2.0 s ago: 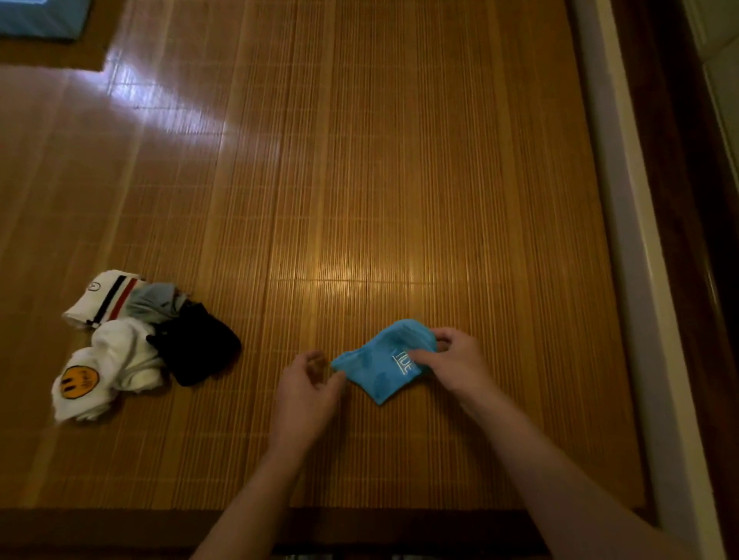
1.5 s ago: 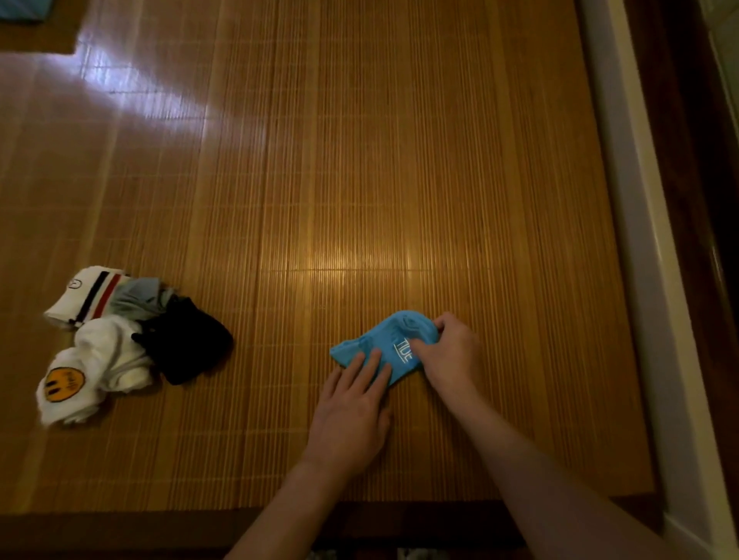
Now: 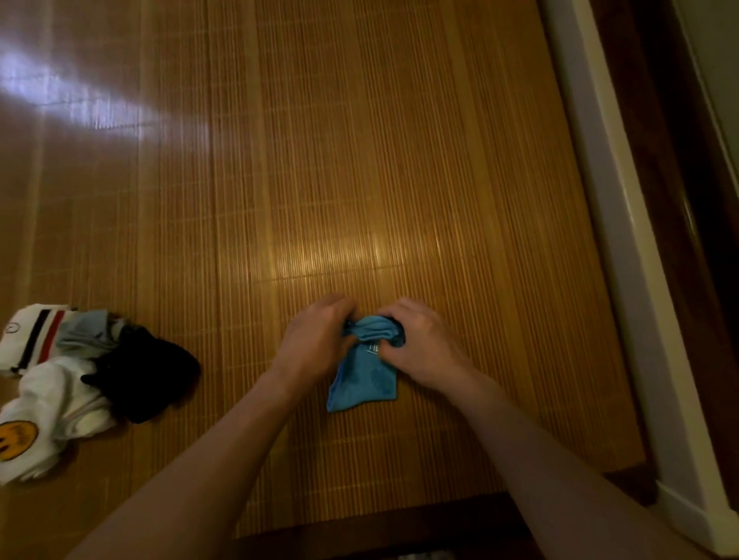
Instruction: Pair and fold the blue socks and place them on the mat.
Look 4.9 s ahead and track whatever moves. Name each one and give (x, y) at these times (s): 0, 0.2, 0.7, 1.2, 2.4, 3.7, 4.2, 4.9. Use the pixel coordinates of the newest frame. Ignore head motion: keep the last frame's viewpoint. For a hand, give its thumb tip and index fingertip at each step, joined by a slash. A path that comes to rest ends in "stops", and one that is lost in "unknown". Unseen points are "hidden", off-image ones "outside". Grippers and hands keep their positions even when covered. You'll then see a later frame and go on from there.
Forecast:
blue socks: (367, 360) (366, 360) (369, 370) (374, 365) (378, 381) (372, 409) (351, 381) (340, 312)
left hand: (359, 332)/(357, 323) (362, 336)/(364, 319) (363, 357)/(370, 338) (354, 383)/(367, 351) (354, 402)/(365, 371) (364, 428)/(372, 398) (339, 362)/(364, 361) (349, 302)/(350, 291)
right hand: (378, 339)/(374, 314) (387, 341)/(382, 323) (390, 344)/(388, 337) (381, 347)/(380, 327) (371, 381)/(369, 356) (373, 428)/(369, 388) (347, 389)/(335, 378) (323, 337)/(349, 311)

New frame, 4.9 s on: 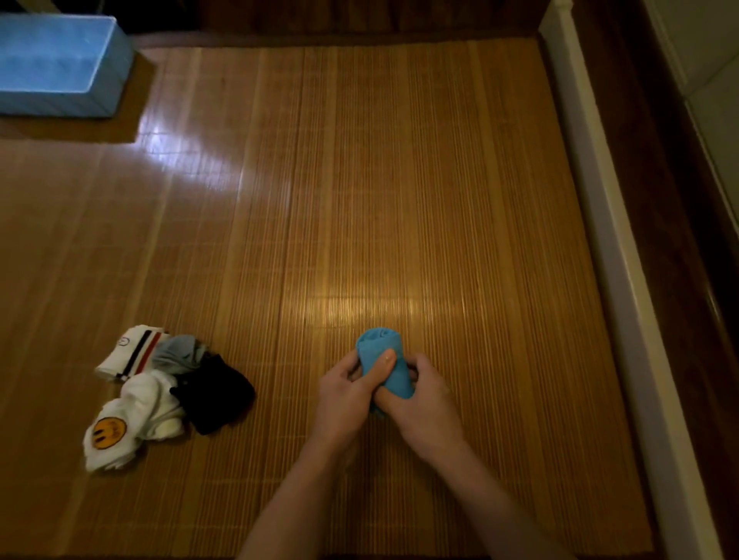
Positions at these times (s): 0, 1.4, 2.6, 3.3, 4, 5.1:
blue socks: (383, 364) (186, 389) (273, 374) (220, 375) (232, 390) (220, 379)
black socks: (215, 393) (215, 393) (230, 374) (208, 377) (227, 369) (222, 354)
left hand: (392, 357)/(392, 348) (36, 422)/(59, 419) (204, 374)/(195, 389) (192, 385)/(178, 378) (197, 359)/(192, 377) (214, 341)/(218, 340)
right hand: (368, 382)/(390, 364) (152, 383)/(179, 374) (247, 363)/(273, 354) (205, 396)/(204, 369) (217, 412)/(225, 366) (186, 372)/(207, 352)

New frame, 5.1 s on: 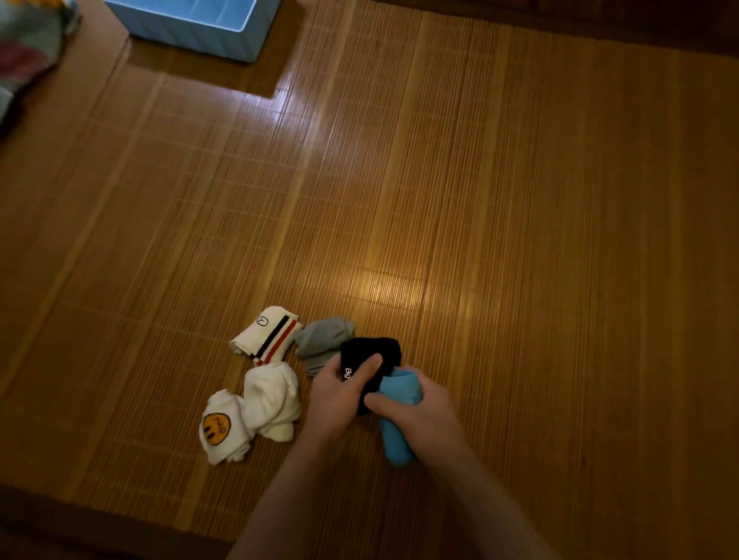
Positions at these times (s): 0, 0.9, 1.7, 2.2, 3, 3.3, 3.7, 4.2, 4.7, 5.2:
blue socks: (400, 413) (412, 392) (386, 390) (384, 398) (409, 404) (419, 409) (460, 406) (466, 404) (474, 408) (477, 411)
black socks: (368, 367) (341, 373) (333, 381) (345, 396) (380, 388) (389, 398) (438, 381) (446, 380) (454, 384) (458, 386)
grey socks: (323, 342) (323, 342) (323, 342) (323, 342) (323, 342) (323, 342) (334, 329) (349, 347) (358, 356) (358, 355)
left hand: (376, 359)/(371, 354) (365, 360)/(349, 353) (356, 384)/(339, 361) (361, 390)/(359, 358) (367, 354)/(401, 346) (370, 375)/(393, 357) (353, 361)/(311, 285) (341, 320)/(323, 296) (346, 342)/(347, 338) (348, 327)/(325, 320)
right hand: (365, 397)/(379, 375) (382, 374)/(400, 348) (350, 381)/(378, 361) (357, 366)/(373, 351) (362, 396)/(383, 346) (371, 403)/(389, 361) (428, 380)/(444, 364) (435, 379)/(453, 359) (445, 385)/(459, 363) (448, 384)/(464, 364)

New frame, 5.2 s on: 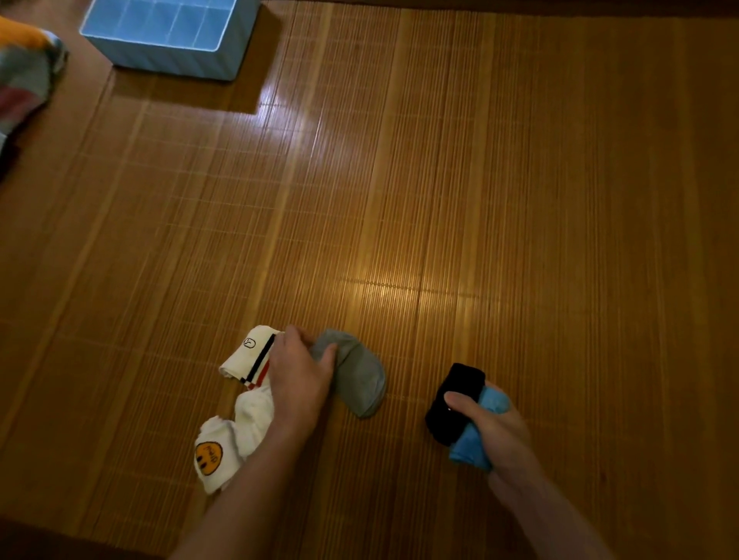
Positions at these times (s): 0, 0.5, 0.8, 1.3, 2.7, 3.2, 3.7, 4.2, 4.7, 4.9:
blue socks: (477, 430) (483, 430) (485, 430) (484, 433) (419, 427) (417, 422) (433, 419) (412, 411) (406, 424) (417, 431)
black socks: (455, 403) (461, 403) (462, 403) (460, 407) (400, 402) (390, 400) (408, 389) (379, 399) (370, 410) (384, 413)
grey socks: (353, 372) (361, 373) (360, 365) (363, 378) (368, 390) (360, 382) (347, 386) (351, 387) (355, 384) (356, 383)
left hand: (338, 345)/(313, 340) (354, 360)/(335, 353) (378, 393)/(374, 378) (347, 366)/(342, 362) (371, 401)/(362, 382) (369, 394)/(363, 377) (353, 375)/(369, 369) (352, 373)/(385, 371) (358, 371)/(392, 381) (360, 376)/(402, 385)
right hand: (443, 402)/(462, 377) (454, 406)/(469, 380) (453, 406)/(469, 377) (452, 410)/(466, 381) (388, 397)/(402, 387) (381, 401)/(388, 371) (399, 392)/(406, 362) (365, 402)/(386, 351) (346, 425)/(379, 337) (364, 420)/(383, 369)

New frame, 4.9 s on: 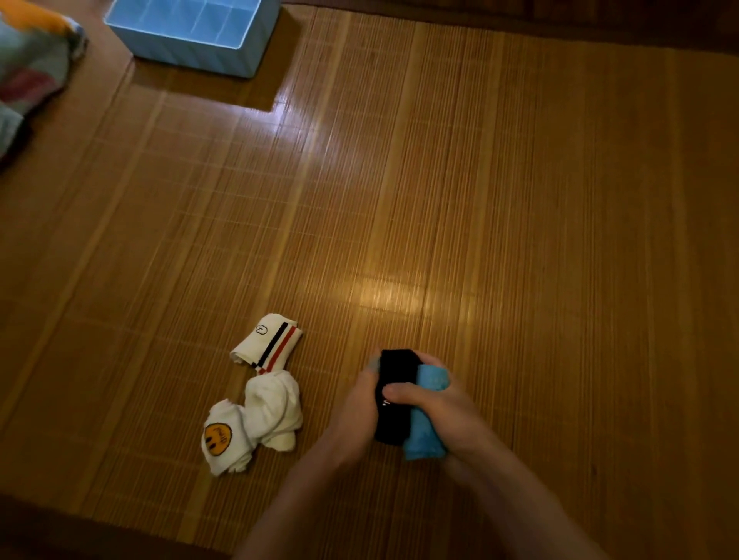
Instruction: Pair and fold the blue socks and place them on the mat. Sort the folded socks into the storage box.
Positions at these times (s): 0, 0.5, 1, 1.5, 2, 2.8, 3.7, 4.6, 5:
blue socks: (427, 412) (417, 430) (383, 437) (362, 460) (338, 467) (372, 477) (340, 412) (359, 416) (465, 460)
black socks: (396, 395) (397, 404) (369, 406) (349, 426) (319, 437) (354, 446) (320, 392) (330, 397) (443, 422)
grey socks: (373, 365) (370, 410) (341, 405) (320, 425) (292, 441) (326, 452) (303, 384) (300, 393) (406, 411)
white socks with red and navy stripes: (267, 343) (267, 343) (282, 334) (160, 397) (143, 460) (239, 408) (241, 380) (234, 377) (223, 387)
plain cream socks: (274, 409) (274, 409) (274, 409) (274, 409) (274, 409) (274, 409) (279, 398) (278, 395) (289, 403)
left hand: (374, 361)/(414, 370) (223, 391)/(216, 382) (292, 357)/(271, 316) (180, 401)/(164, 388) (180, 459)/(169, 456) (264, 418)/(210, 397) (284, 390)/(290, 384) (280, 390)/(304, 394) (282, 396)/(304, 392)
right hand: (378, 401)/(395, 355) (384, 406)/(396, 391) (352, 405)/(383, 382) (331, 427)/(363, 409) (295, 440)/(339, 411) (337, 445)/(375, 416) (307, 392)/(323, 366) (314, 404)/(332, 359) (434, 422)/(438, 386)

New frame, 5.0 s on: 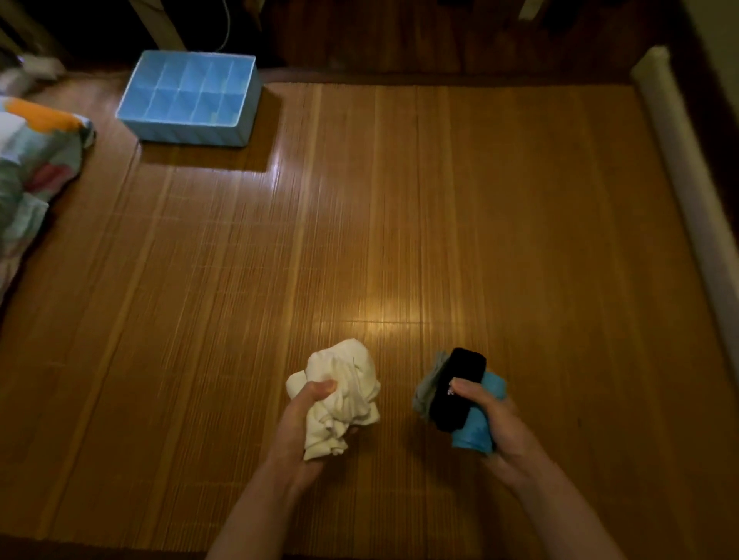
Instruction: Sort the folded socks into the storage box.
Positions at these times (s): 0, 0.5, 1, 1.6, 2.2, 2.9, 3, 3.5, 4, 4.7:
blue socks: (479, 413) (717, 515) hidden hidden hidden hidden hidden outside outside outside
black socks: (457, 389) (655, 452) hidden hidden hidden hidden hidden outside outside outside
grey socks: (428, 387) (603, 426) hidden hidden hidden hidden hidden outside outside outside
white socks with red and navy stripes: (297, 384) (342, 337) outside hidden hidden hidden hidden outside outside outside
plain cream socks: (341, 395) (401, 367) outside hidden hidden hidden hidden outside outside outside
left hand: (340, 385)/(353, 382) (419, 374)/(411, 341) unknown
right hand: (452, 388)/(448, 366) (639, 458)/(686, 395) unknown

